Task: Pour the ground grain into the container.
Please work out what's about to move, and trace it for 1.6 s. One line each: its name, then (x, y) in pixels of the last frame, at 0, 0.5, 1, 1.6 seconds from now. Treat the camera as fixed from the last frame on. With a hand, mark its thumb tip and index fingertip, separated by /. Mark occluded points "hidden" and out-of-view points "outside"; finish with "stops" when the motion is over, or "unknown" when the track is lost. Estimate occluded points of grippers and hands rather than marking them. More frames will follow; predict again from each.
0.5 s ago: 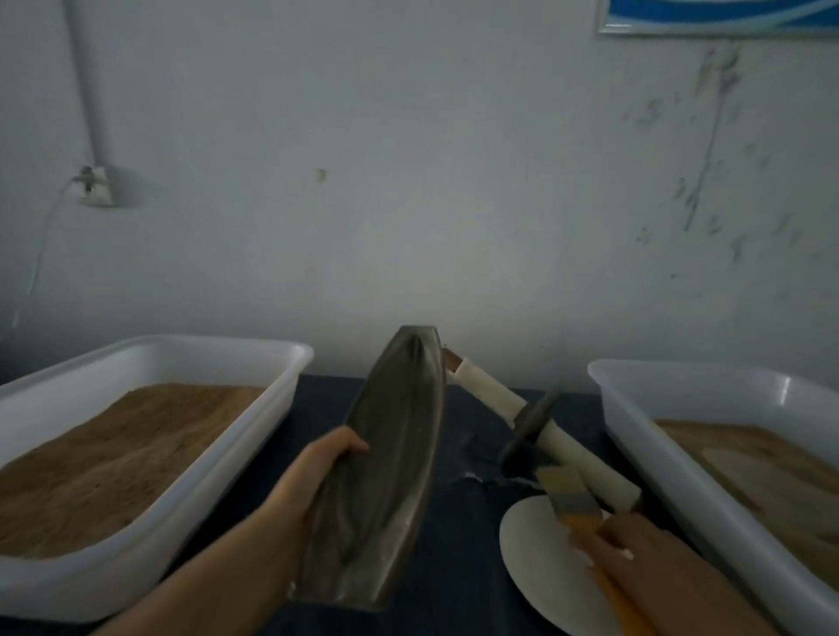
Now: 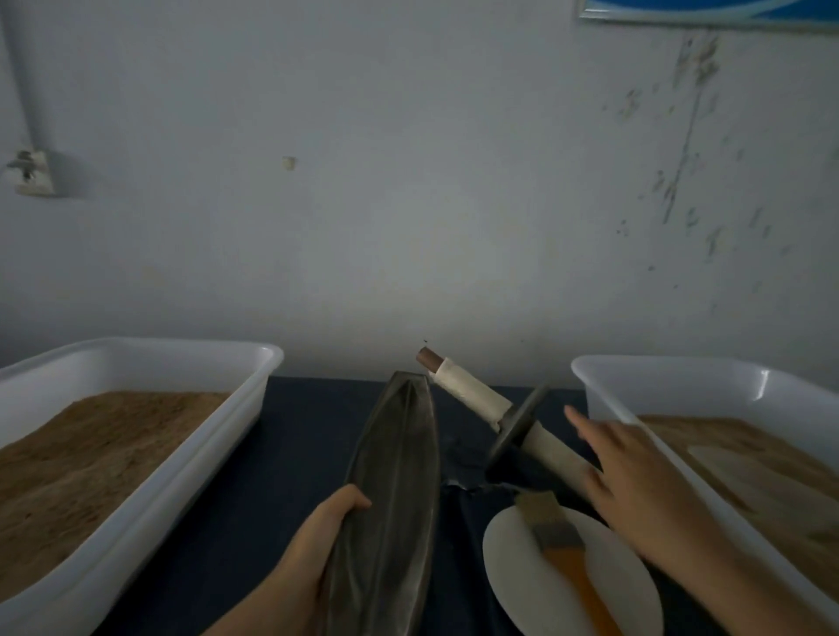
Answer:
boat-shaped metal grinding trough: (389, 518) (403, 507) (382, 534) (382, 531)
grinding wheel with cloth-wrapped handles: (518, 428) (522, 414) (411, 447) (400, 471)
left hand: (352, 502)/(344, 491) (375, 490)/(393, 497) (377, 514)/(380, 505) (280, 448)/(288, 449)
right hand: (573, 466)/(562, 399) (514, 425)/(527, 422) (410, 468)/(407, 437) (423, 506)/(404, 451)

